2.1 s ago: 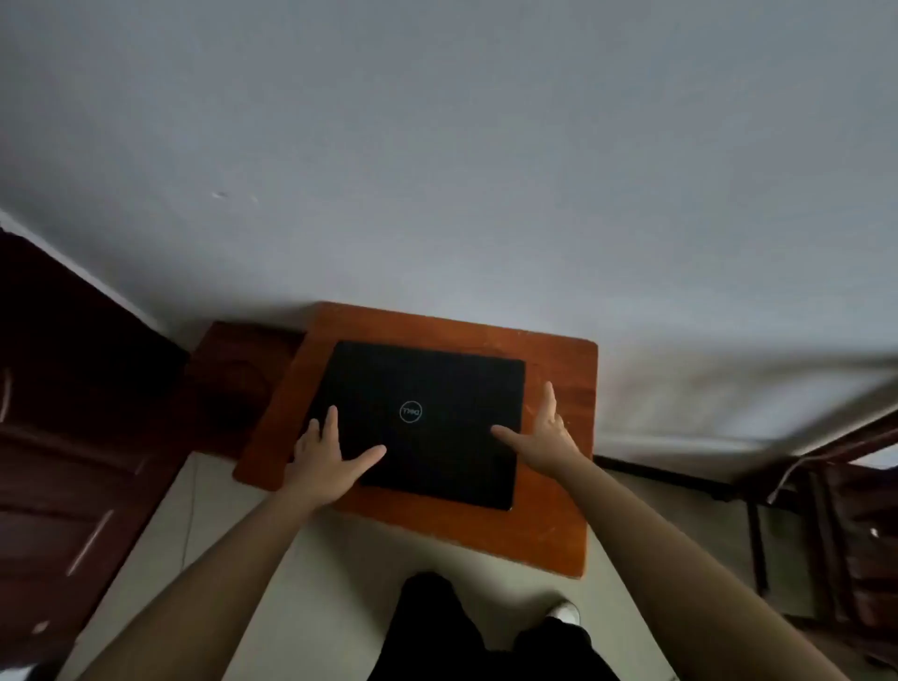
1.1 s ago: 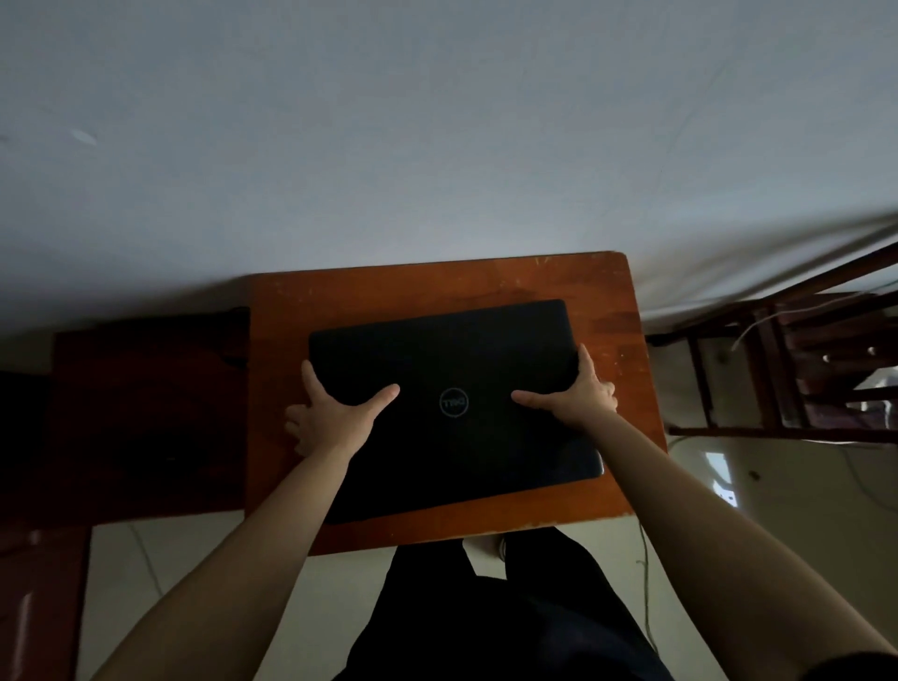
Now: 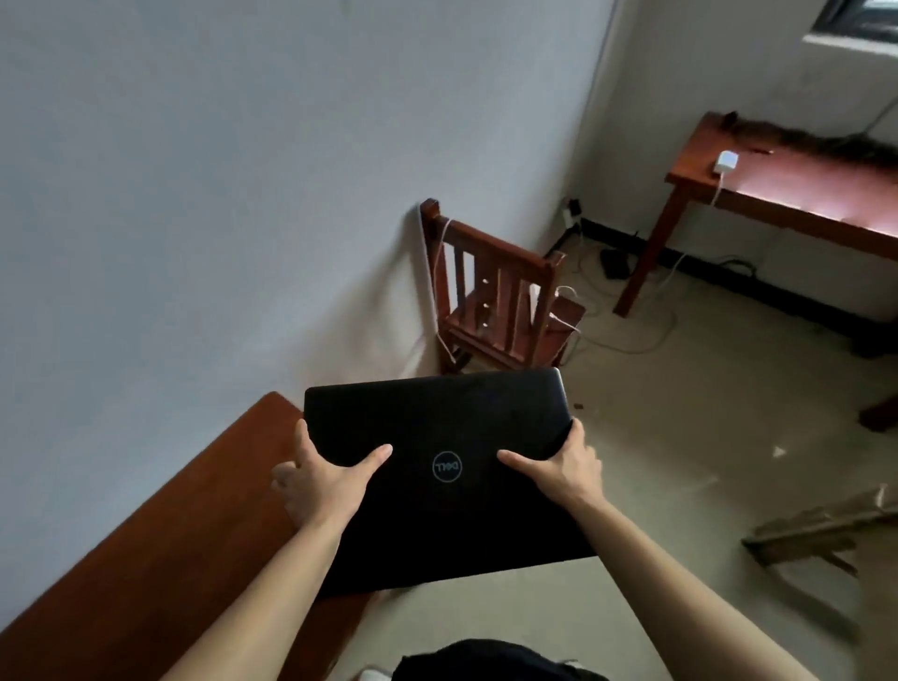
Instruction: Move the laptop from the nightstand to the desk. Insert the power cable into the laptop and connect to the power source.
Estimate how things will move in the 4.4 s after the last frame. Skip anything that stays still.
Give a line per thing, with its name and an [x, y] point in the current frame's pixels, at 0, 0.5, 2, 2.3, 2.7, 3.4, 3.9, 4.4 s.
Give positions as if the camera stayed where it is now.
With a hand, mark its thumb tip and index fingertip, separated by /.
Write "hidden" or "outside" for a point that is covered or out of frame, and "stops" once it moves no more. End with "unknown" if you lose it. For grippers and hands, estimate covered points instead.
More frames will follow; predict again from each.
black Dell laptop: [448, 475] [717, 423] outside [879, 174] [861, 176] [855, 187] stops
left hand: [388, 444]/[301, 421] [668, 377]/[589, 333] [881, 152]/[841, 129] [859, 146]/[820, 133] [839, 152]/[803, 145] [836, 164]/[802, 154] [833, 165]/[800, 154] [832, 170]/[802, 158]
right hand: [499, 449]/[568, 420] [778, 415]/[861, 402] outside outside outside [896, 181]/outside [893, 185]/outside [896, 191]/outside

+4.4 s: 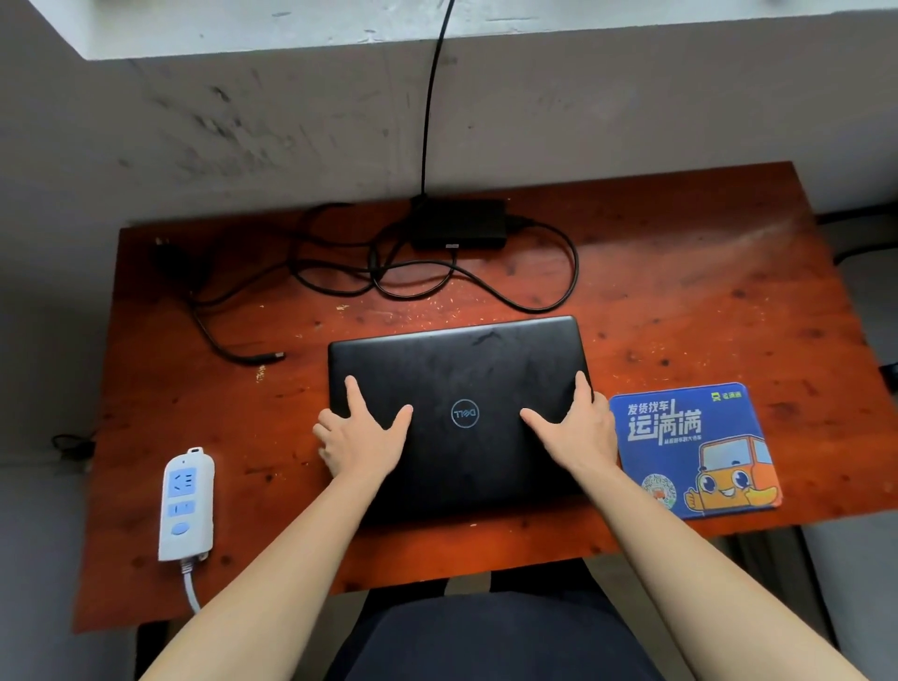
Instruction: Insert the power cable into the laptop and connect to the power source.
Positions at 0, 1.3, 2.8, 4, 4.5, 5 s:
black charging cable with barrel connector: [254, 359] [254, 359] [314, 375] stops
left hand: [404, 402]/[343, 376] [298, 433]/[259, 394] [300, 380]/[306, 368] [305, 374]/[304, 353] [301, 368]/[302, 363] [299, 370]/[302, 363]
right hand: [525, 408]/[584, 372] [409, 409]/[412, 349] [350, 412]/[356, 359] stops

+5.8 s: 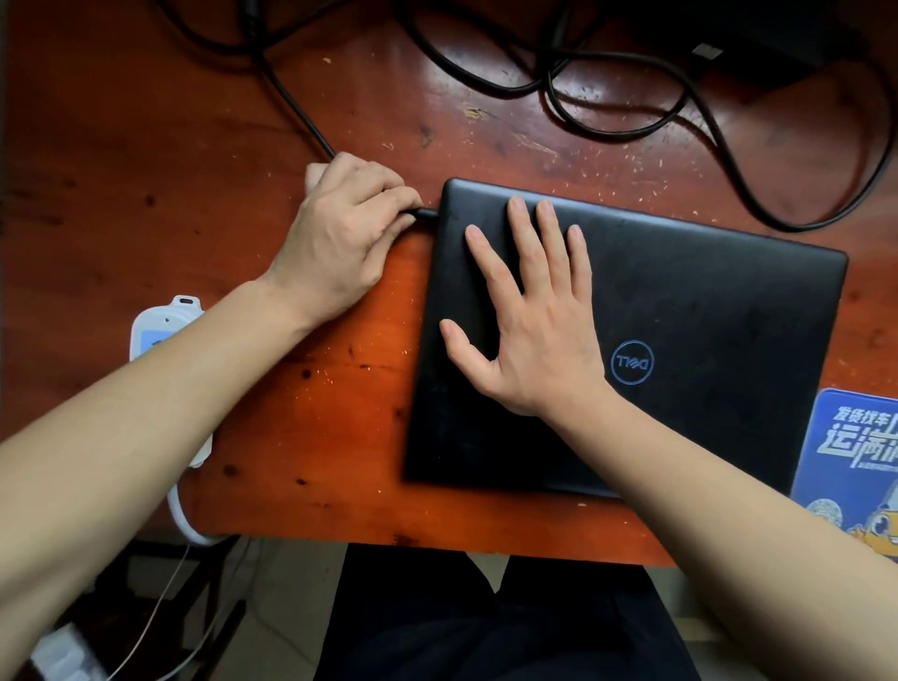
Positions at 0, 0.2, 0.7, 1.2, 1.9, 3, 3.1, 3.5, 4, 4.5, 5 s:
black power cord with three-pin plug: hidden hidden outside [126, 56] [243, 329] [270, 469] [281, 453] [257, 509] [244, 494] [256, 474] [206, 511]
white and blue power strip: [161, 337] [161, 337] [161, 337] [161, 337] [134, 419] [113, 493] [107, 501] [113, 520] [131, 514] [152, 536] outside
left hand: [406, 207]/[409, 198] [405, 209]/[409, 197] outside [189, 114]/[179, 107] [202, 418]/[93, 388] [223, 472]/[106, 458] [221, 481]/[96, 462] [228, 502]/[87, 487] [201, 516]/[80, 526] [249, 527]/[140, 492] outside/[166, 417]
right hand: [452, 311]/[484, 223] [453, 313]/[486, 226] [453, 316]/[487, 226] [453, 320]/[484, 228] [394, 369]/[349, 265] [299, 465]/[300, 512] [282, 478]/[268, 441] [233, 562]/[256, 455] [206, 553]/[263, 453] [275, 525]/[261, 434] [256, 546]/[301, 505]

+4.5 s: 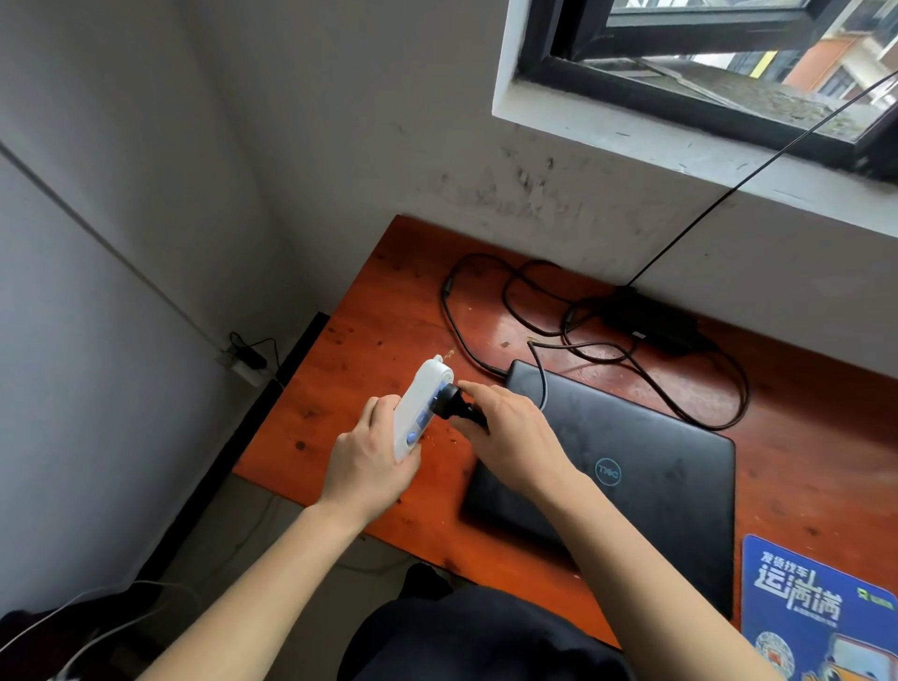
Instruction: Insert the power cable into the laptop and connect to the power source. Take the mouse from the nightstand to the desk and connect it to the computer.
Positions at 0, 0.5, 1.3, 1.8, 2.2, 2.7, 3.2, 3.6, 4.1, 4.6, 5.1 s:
black power cord with three-pin plug: [449, 403] [427, 414] [399, 425] [412, 400] [440, 340] [414, 326] [436, 346] [418, 382] [418, 382] [418, 382] hidden
white and blue power strip: [420, 406] [390, 431] [368, 453] [380, 424] [411, 354] [391, 344] [413, 357] [407, 380] [394, 400] [394, 400] hidden
left hand: [421, 445]/[401, 407] [382, 365]/[428, 378] [368, 335]/[418, 358] [394, 310]/[426, 337] [374, 331]/[403, 363] [401, 373]/[391, 381] [412, 389]/[385, 372] [418, 407]/[375, 365] [451, 457]/[404, 415] unknown
right hand: [455, 416]/[455, 390] [447, 421]/[456, 424] [419, 425]/[432, 433] [429, 405]/[457, 419] [455, 345]/[445, 359] [477, 399]/[497, 350] [495, 445]/[509, 395] [526, 448]/[532, 402] [568, 426]/[573, 386] outside unknown

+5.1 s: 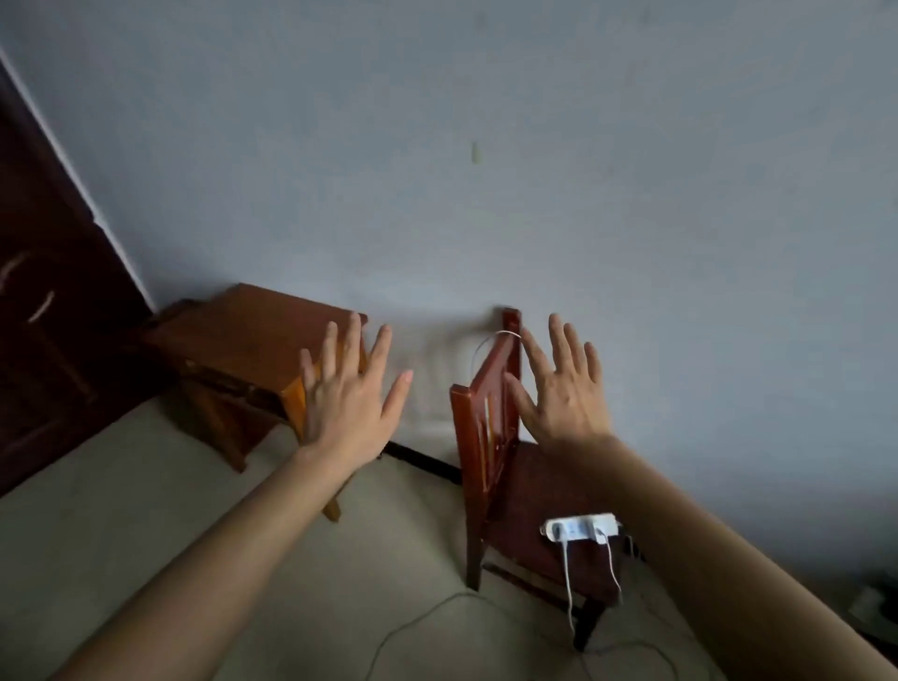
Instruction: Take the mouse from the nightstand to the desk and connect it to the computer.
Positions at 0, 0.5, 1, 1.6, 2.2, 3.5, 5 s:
black wired mouse: hidden hidden [161, 332] [161, 332] [161, 332] [161, 332] [105, 235]
left hand: [404, 372]/[381, 330] [221, 299]/[188, 284] [48, 326]/outside [20, 274]/outside [67, 243]/[56, 230] [154, 321]/[144, 332] [114, 238]/[125, 229]
right hand: [508, 373]/[526, 330] [312, 286]/[320, 259] [150, 309]/[150, 287] [101, 264]/[112, 246] [141, 244]/[152, 226] [203, 323]/[217, 314] [130, 255]/[142, 255]

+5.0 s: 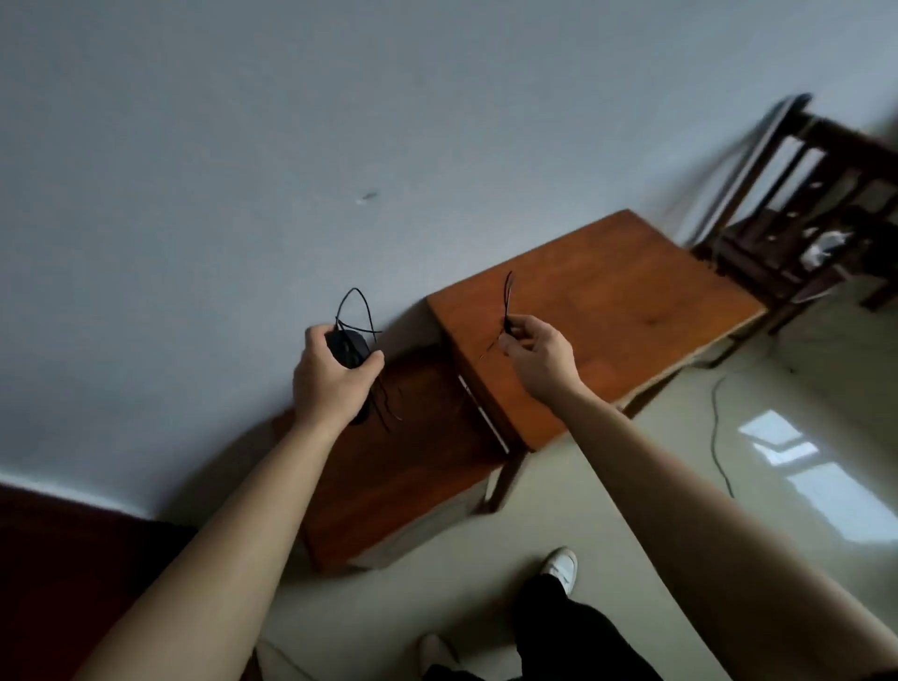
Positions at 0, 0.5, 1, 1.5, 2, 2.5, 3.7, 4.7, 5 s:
black wired mouse: [352, 365] [775, 252] outside outside outside outside outside outside outside
left hand: [383, 350]/[341, 329] [799, 214]/[747, 198] outside outside outside outside outside outside outside
right hand: [503, 334]/[501, 320] outside outside outside outside outside outside outside outside

